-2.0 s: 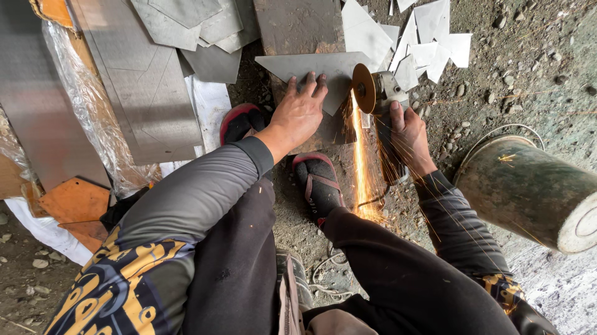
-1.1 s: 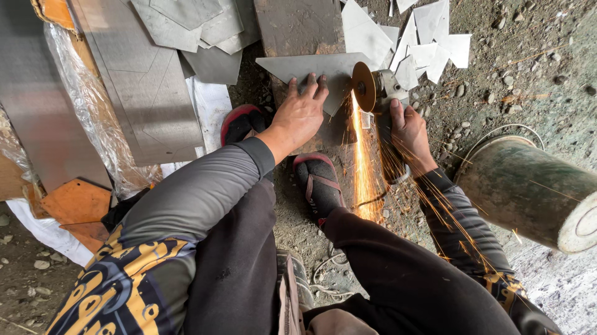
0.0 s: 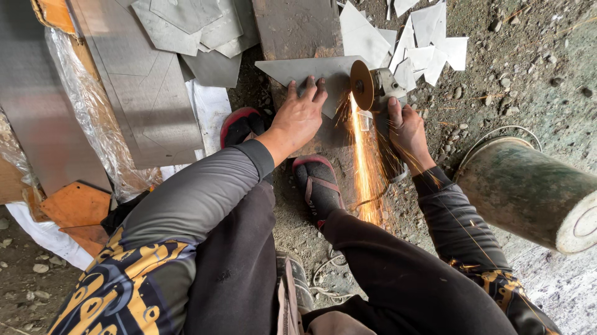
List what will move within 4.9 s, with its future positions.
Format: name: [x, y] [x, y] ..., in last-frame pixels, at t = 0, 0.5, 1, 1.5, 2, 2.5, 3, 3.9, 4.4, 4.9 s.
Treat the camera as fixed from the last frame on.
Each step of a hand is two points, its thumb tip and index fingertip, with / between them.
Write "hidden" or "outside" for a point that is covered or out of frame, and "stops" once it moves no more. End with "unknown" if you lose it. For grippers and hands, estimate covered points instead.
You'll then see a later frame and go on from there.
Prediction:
angle grinder: [383, 112] [384, 109] [384, 108] [383, 107] [383, 104] [384, 101] [383, 96] [383, 87] [384, 97] [382, 117]
right hand: [393, 100]/[394, 121] [395, 98]/[391, 117] [395, 97]/[391, 115] [393, 95]/[391, 115] [394, 92]/[390, 111] [394, 90]/[390, 111] [393, 82]/[391, 101] [393, 75]/[391, 95] [394, 84]/[390, 104] [389, 104]/[391, 121]

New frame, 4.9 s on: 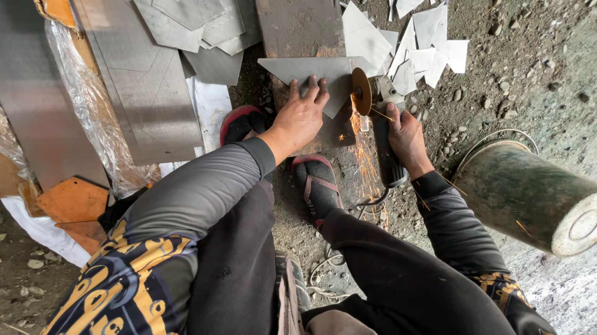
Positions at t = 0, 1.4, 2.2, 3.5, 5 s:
angle grinder: [383, 119] [386, 103] [386, 100] [383, 107] [384, 98]
right hand: [391, 106]/[392, 124] [395, 91]/[391, 109] [395, 87]/[392, 108] [390, 95]/[391, 117] [395, 86]/[390, 104]

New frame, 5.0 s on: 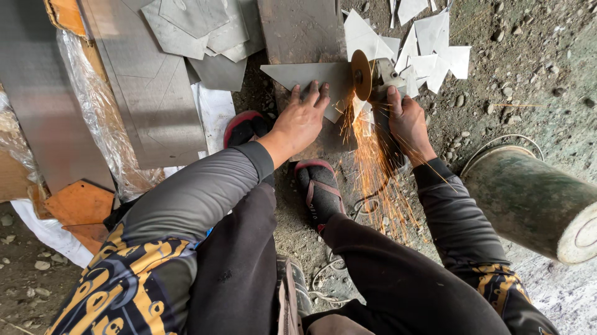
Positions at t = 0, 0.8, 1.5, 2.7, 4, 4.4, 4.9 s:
angle grinder: [383, 102] [401, 134] [392, 150] [387, 149] [389, 141] stops
pointed sheet metal plate: [320, 82] [330, 87] [333, 95] [329, 95] stops
left hand: [313, 118]/[320, 99] [314, 112]/[322, 62] [317, 124]/[320, 75] [314, 135]/[314, 121] stops
right hand: [394, 91]/[390, 109] [417, 122]/[402, 137] [405, 143]/[397, 155] [398, 141]/[395, 156] [399, 132]/[396, 149] [398, 130]/[396, 143] [398, 128]/[394, 141]

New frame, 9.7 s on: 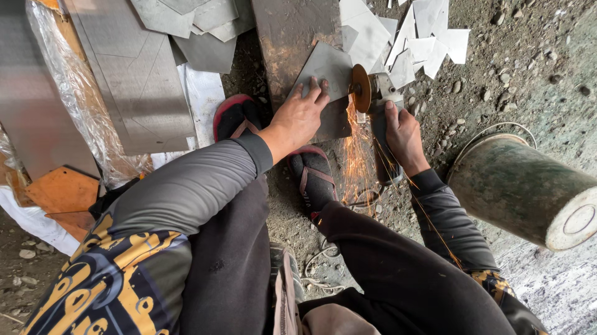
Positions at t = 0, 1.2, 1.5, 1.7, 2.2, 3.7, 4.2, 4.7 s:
angle grinder: [382, 115] [382, 112] [382, 109] [381, 108] [382, 106] [380, 101] [381, 101] [388, 143]
left hand: [308, 121]/[309, 109] [308, 120]/[309, 108] [306, 120]/[306, 113] [306, 119]/[307, 110] [304, 119]/[305, 110] [308, 118]/[309, 106] [305, 119]/[306, 107] [299, 98]/[316, 78]
right hand: [391, 103]/[390, 123] [390, 100]/[389, 119] [390, 96]/[388, 113] [390, 97]/[385, 111] [392, 94]/[388, 116] [389, 89]/[390, 109] [389, 88]/[392, 110] [412, 135]/[388, 142]

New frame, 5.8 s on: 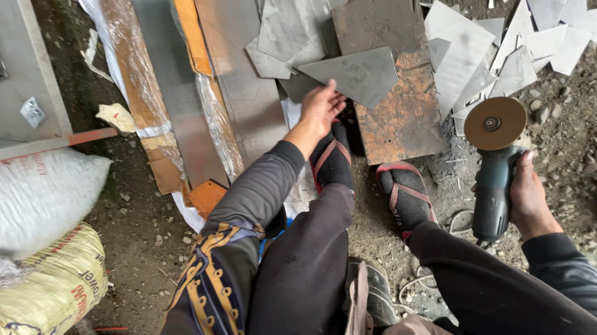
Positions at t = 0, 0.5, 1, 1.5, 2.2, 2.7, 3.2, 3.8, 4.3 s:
angle grinder: [495, 163] [491, 169] [484, 176] [499, 179] [520, 178] [486, 173] [487, 180] [496, 182] [476, 146]
pointed sheet metal plate: [358, 76] [287, 28] [294, 43] stops
pointed sheet metal plate: [459, 54] [459, 54] [459, 54] [431, 64] [507, 20] [390, 76] [401, 84] [403, 84] [397, 83]
left hand: [332, 78]/[334, 83] [268, 7]/[249, 1] [402, 36]/[409, 11] [459, 87]/[460, 84] [512, 23]/[516, 13] [371, 84]/[370, 85] [378, 105]/[381, 110] [385, 109]/[389, 90] [392, 115]/[400, 95]
right hand: [532, 152]/[492, 156] [530, 157]/[485, 163] [523, 164]/[481, 170] [541, 176]/[494, 173] [562, 180]/[510, 172] [534, 169]/[480, 162] [542, 176]/[479, 169] [551, 180]/[484, 175] [499, 138]/[485, 149]

